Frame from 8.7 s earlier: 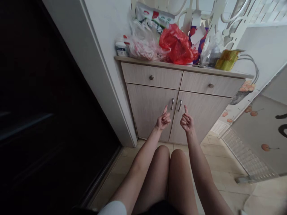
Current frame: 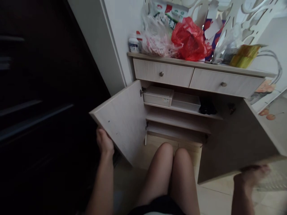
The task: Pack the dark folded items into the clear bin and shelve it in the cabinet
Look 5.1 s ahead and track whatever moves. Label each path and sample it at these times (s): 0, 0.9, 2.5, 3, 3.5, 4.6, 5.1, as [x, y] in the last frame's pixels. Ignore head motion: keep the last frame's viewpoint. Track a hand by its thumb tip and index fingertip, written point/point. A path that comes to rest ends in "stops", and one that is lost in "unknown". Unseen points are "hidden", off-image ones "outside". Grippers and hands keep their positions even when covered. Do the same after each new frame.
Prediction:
left cabinet door: [125, 121] [160, 110] [160, 109] [160, 109] [159, 111] [122, 119] [119, 114]
right cabinet door: [235, 146] [208, 119] [210, 118] [210, 118] [208, 119] hidden [254, 147]
left hand: [99, 127]/[106, 126] [179, 109]/[180, 108] [171, 100]/[173, 113] [177, 98]/[179, 110] [180, 106]/[180, 107] [106, 125]/[105, 127] [158, 110]/[157, 106]
right hand: [254, 158]/[245, 150] [190, 109]/[188, 110] [199, 102]/[192, 113] unknown

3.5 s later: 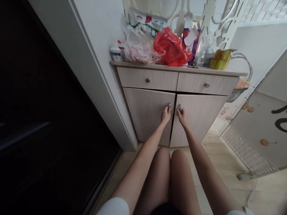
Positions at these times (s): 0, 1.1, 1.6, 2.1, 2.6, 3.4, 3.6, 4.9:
left cabinet door: [150, 117] [111, 131] [103, 128] stops
right cabinet door: [197, 119] hidden [238, 139] stops
clear plastic bin: [175, 104] [175, 104] [175, 104] [176, 104] [178, 119] [174, 150] stops
dark plaid folded umbrella: [191, 105] [191, 105] [191, 105] [191, 105] [191, 105] [191, 105] [191, 104] [170, 145]
left hand: [170, 110]/[171, 111] [91, 141]/[90, 144] [147, 117]/[146, 113] [168, 105]/[169, 108] [163, 126]/[165, 127] [154, 149]/[156, 144] [151, 149]/[154, 144] [152, 149]/[152, 143]

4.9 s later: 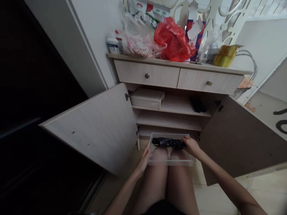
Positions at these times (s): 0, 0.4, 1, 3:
navy folded umbrella: [196, 105] [196, 105] [198, 105] [171, 148]
right hand: [185, 145]/[181, 144] [187, 121]/[187, 119] [198, 108]/[198, 109] [198, 110]/[201, 107]

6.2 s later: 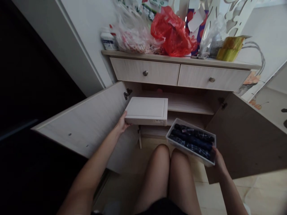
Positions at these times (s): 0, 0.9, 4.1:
white plastic drawer case: [147, 110] [149, 126] [171, 95]
left hand: [127, 112]/[131, 113] [125, 124]/[131, 127] [161, 97]/[161, 98]

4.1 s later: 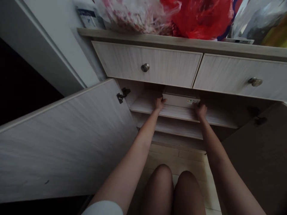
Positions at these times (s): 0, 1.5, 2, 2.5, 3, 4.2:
left cabinet door: [67, 149] [69, 151] [107, 149] [145, 127] [153, 120] [151, 116]
right cabinet door: [260, 167] [260, 167] [253, 162] [239, 152] [230, 135] [227, 130]
left hand: [167, 100]/[167, 100] outside [62, 184]/[71, 175] [160, 147]/[161, 143] [181, 119]/[181, 120] [182, 112]/[183, 111]

